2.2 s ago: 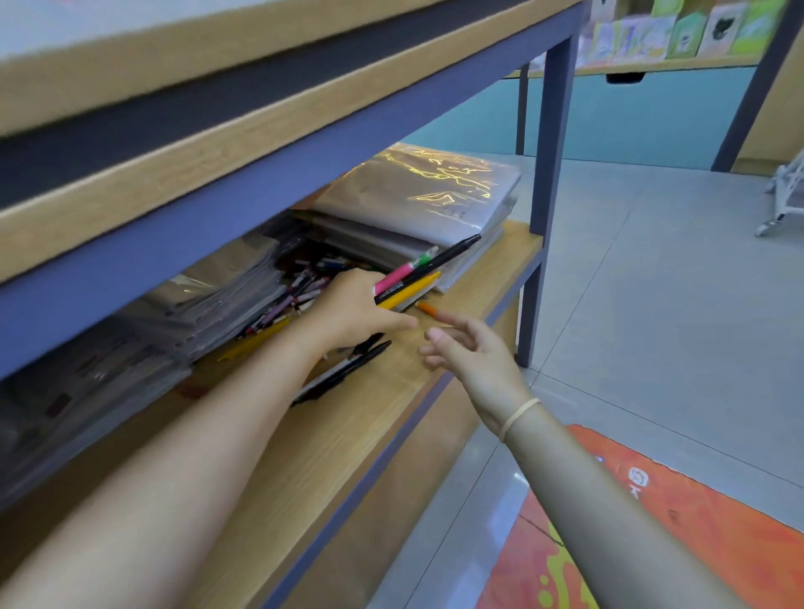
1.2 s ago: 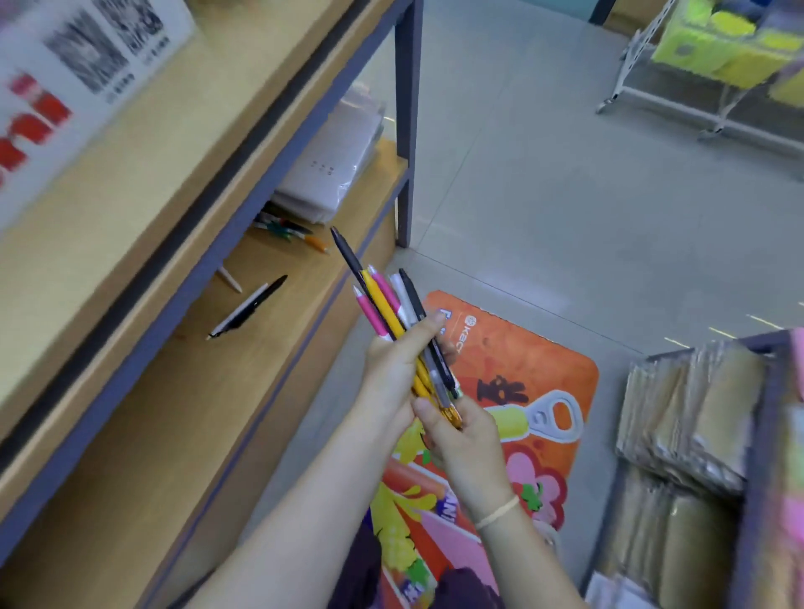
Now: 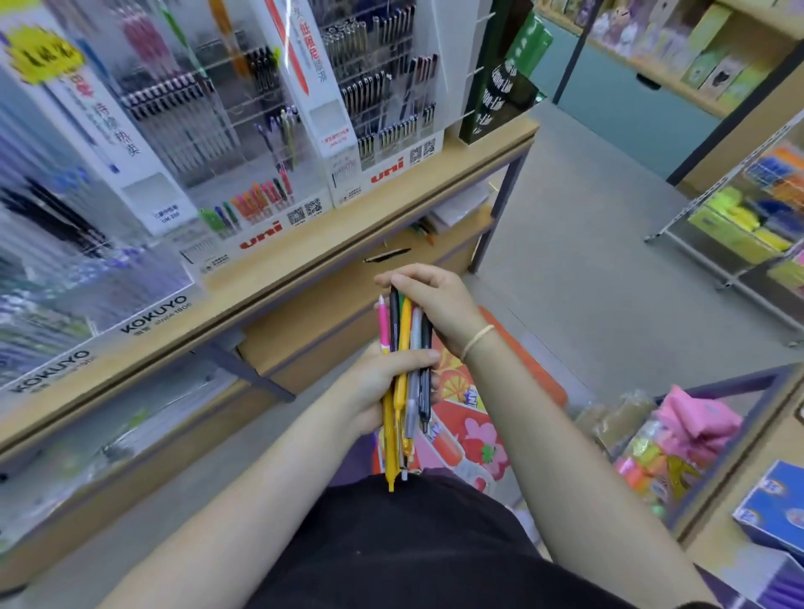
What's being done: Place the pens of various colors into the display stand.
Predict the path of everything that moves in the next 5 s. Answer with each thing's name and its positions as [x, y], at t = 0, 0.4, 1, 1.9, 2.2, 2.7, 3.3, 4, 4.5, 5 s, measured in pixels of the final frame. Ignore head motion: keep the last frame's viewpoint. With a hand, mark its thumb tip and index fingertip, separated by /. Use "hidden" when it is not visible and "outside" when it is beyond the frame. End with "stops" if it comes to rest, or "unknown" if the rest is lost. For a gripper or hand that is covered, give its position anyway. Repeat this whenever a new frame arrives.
bunch of assorted pens: [402, 370] [360, 280] [361, 239] [273, 275] [105, 282] outside outside outside outside outside
left hand: [445, 362]/[435, 355] [387, 253]/[382, 255] [399, 238]/[398, 236] [312, 292]/[309, 272] [143, 291]/[150, 279] outside outside outside outside outside
right hand: [393, 280]/[382, 286] [414, 257]/[393, 248] [399, 240]/[397, 237] [283, 212]/[287, 199] [89, 221]/[121, 228] outside outside outside outside outside

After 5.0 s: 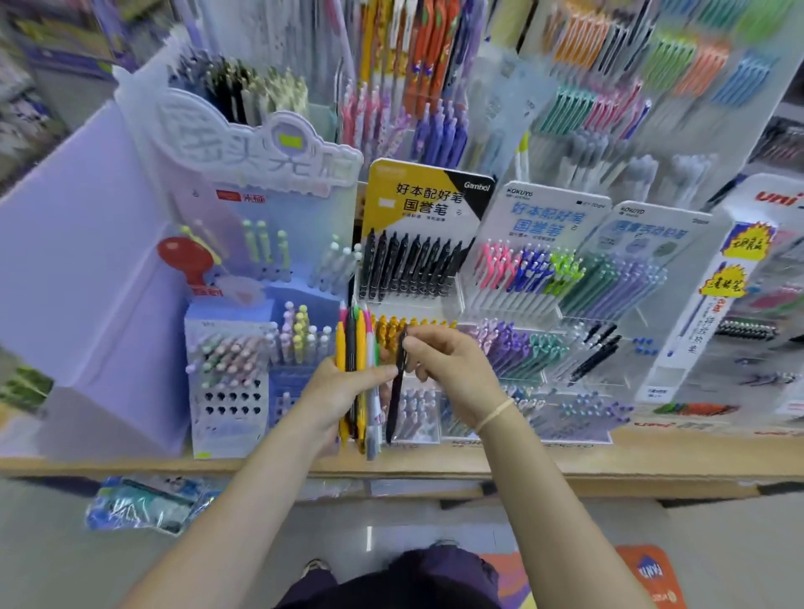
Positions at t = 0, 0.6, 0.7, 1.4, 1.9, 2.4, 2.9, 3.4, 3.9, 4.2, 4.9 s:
bunch of assorted pens: [358, 377] [345, 331] [347, 327] [360, 325] [375, 357] [339, 343] [346, 308] [395, 311] [416, 313] [415, 309] [418, 305]
black pen: [397, 387] [417, 260] [414, 262] hidden hidden hidden hidden hidden hidden hidden hidden
black pen: [350, 364] [337, 322] [339, 318] [348, 313] [370, 344] [380, 270] [378, 284] [454, 287] [477, 258] [468, 261] [461, 260]
left hand: [404, 369]/[387, 360] [375, 316]/[372, 313] [376, 311]/[374, 308] [386, 316]/[387, 315] [413, 363]/[409, 354] [380, 333]/[371, 331] [376, 289]/[373, 294] [428, 301]/[415, 305] [448, 299]/[439, 307] [445, 294]/[439, 302] [451, 291]/[446, 298]
right hand: [407, 340]/[402, 338] [432, 254]/[433, 245] [425, 257]/[426, 248] [385, 277]/[384, 291] [381, 304]/[382, 306] [429, 265]/[429, 265] [390, 310]/[391, 311] [483, 261]/[484, 256] [495, 246]/[497, 236] [484, 240]/[482, 243] [473, 237]/[473, 239]

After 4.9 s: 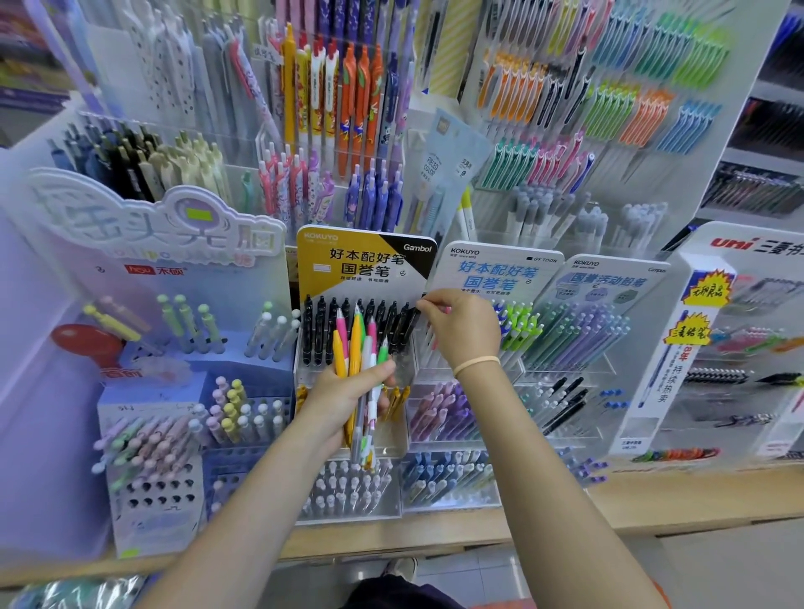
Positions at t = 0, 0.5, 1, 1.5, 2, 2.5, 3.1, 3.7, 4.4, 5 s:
bunch of assorted pens: [359, 380] [342, 398] [283, 460] [267, 448] [481, 416] [699, 387] [757, 369] [780, 388] [710, 446] [671, 427]
green and white pen: [374, 389] [361, 407] [356, 423] [321, 437] [516, 417] [782, 359] outside [769, 347] hidden hidden
green and white pen: hidden hidden [288, 413] [261, 408] [493, 381] [701, 352] [762, 344] [784, 362] [764, 369] [695, 397]
pink and white pen: hidden hidden hidden hidden hidden hidden hidden [792, 391] [720, 437] [678, 416]
left hand: [394, 363]/[391, 370] [378, 383]/[380, 380] [321, 440]/[322, 436] [300, 418]/[298, 412] [514, 411]/[509, 410] [721, 378]/[719, 378] [783, 360]/[767, 363] outside/[785, 382] [730, 429]/[727, 434] [686, 392]/[687, 409]
right hand: [420, 298]/[421, 298] [378, 339]/[380, 349] [398, 379]/[394, 392] [349, 486]/[347, 473] [527, 371]/[510, 370] [802, 332]/[795, 330] outside [780, 337]/[769, 322] outside/[795, 351] [716, 414]/[709, 415]

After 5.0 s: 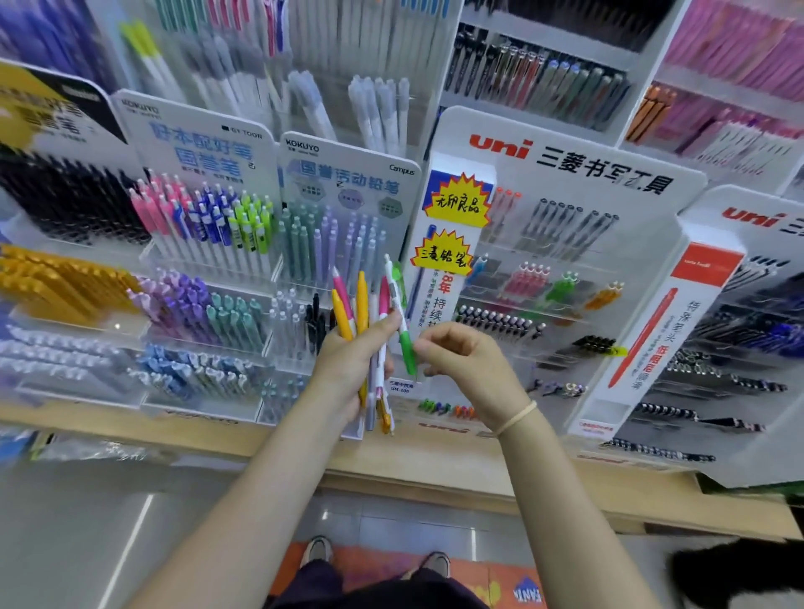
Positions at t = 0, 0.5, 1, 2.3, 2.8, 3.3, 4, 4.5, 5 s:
bunch of assorted pens: [366, 349] [476, 343] [532, 330] [505, 359] [475, 363] [482, 364] [461, 338] [480, 347] [485, 387]
green and white pen: [401, 320] [524, 328] [641, 262] hidden hidden hidden hidden hidden hidden
pink and white pen: [381, 339] [490, 337] [546, 319] [579, 327] [515, 339] [546, 349] [520, 273] hidden hidden
pink and white pen: hidden hidden hidden [498, 320] [462, 325] [480, 329] [455, 296] [482, 307] [549, 313]
left hand: [398, 315]/[395, 334] [508, 323]/[502, 339] [567, 302]/[552, 318] [547, 333]/[543, 338] [509, 326]/[508, 332] [524, 339]/[523, 339] [498, 302]/[488, 314] [531, 327]/[515, 329] [529, 376]/[526, 375]
right hand: [417, 342]/[416, 344] [548, 283]/[531, 280] [670, 238]/[677, 226] [633, 298]/[624, 306] [527, 387]/[534, 381] [575, 315]/[567, 306] [523, 258]/[518, 249] [531, 260]/[520, 258] [599, 279]/[584, 285]

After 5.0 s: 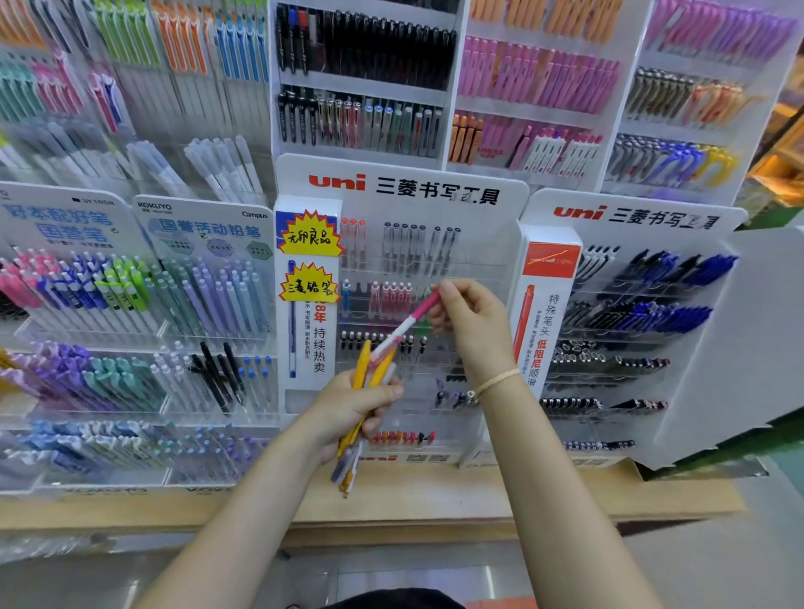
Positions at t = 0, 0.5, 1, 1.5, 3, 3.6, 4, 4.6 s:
bunch of assorted pens: [359, 408] [360, 372] [378, 381] [368, 368] [368, 357] [359, 359] [369, 364] [352, 401]
pink and white pen: [404, 326] [378, 322] [421, 353] [428, 308] [426, 287] [417, 304] hidden hidden
clear gray pen: hidden hidden hidden hidden hidden [369, 365] [380, 370] [423, 348]
left hand: [402, 390]/[400, 390] [381, 324]/[382, 336] [416, 350]/[418, 357] [405, 334]/[404, 332] [402, 324]/[403, 323] [392, 327]/[392, 332] [411, 342]/[404, 342] [394, 367]/[394, 372]
right hand: [443, 288]/[432, 295] [398, 368]/[404, 358] [443, 310]/[434, 306] [441, 275]/[450, 277] [435, 268]/[433, 261] [411, 293]/[416, 285] [410, 293]/[411, 295] [466, 313]/[457, 323]

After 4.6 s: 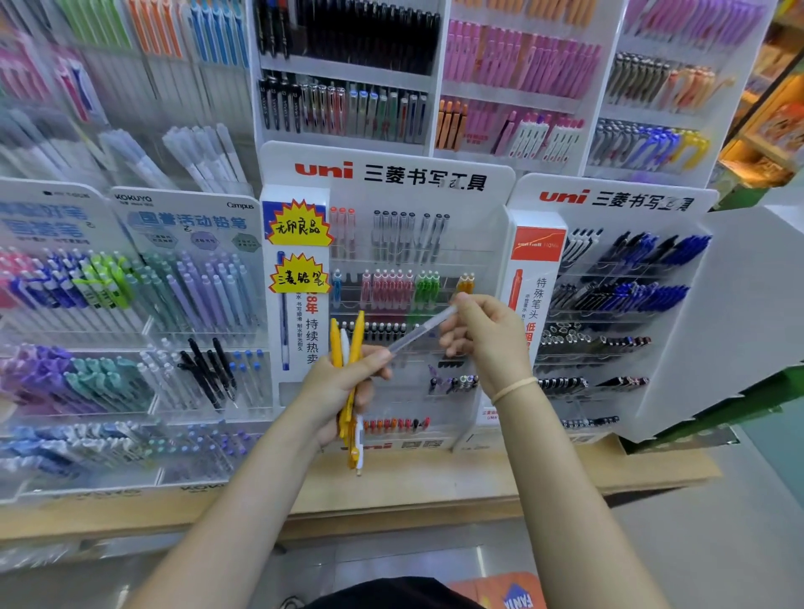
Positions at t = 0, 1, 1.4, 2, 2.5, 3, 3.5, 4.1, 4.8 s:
bunch of assorted pens: [348, 389] [378, 342] [394, 307] [398, 301] [393, 310] [330, 338] [331, 370] [421, 342] [437, 320]
clear gray pen: [416, 334] [427, 315] [513, 195] [450, 229] [447, 236] stops
orange and white pen: hidden hidden hidden hidden [413, 344] [363, 351] [403, 329] [456, 338] [483, 287]
left hand: [389, 354]/[389, 360] [412, 305]/[426, 314] [428, 268]/[429, 278] [431, 262]/[432, 273] [415, 269]/[422, 276] [331, 299]/[346, 295] [357, 341]/[360, 347] [458, 338]/[454, 335] [470, 306]/[465, 299]
right hand: [457, 298]/[449, 308] [453, 265]/[442, 258] [535, 178]/[534, 165] [454, 211]/[451, 206] [456, 229]/[461, 217] [377, 350]/[375, 347] [412, 333]/[421, 332] [479, 299]/[469, 301] [491, 270]/[487, 263]

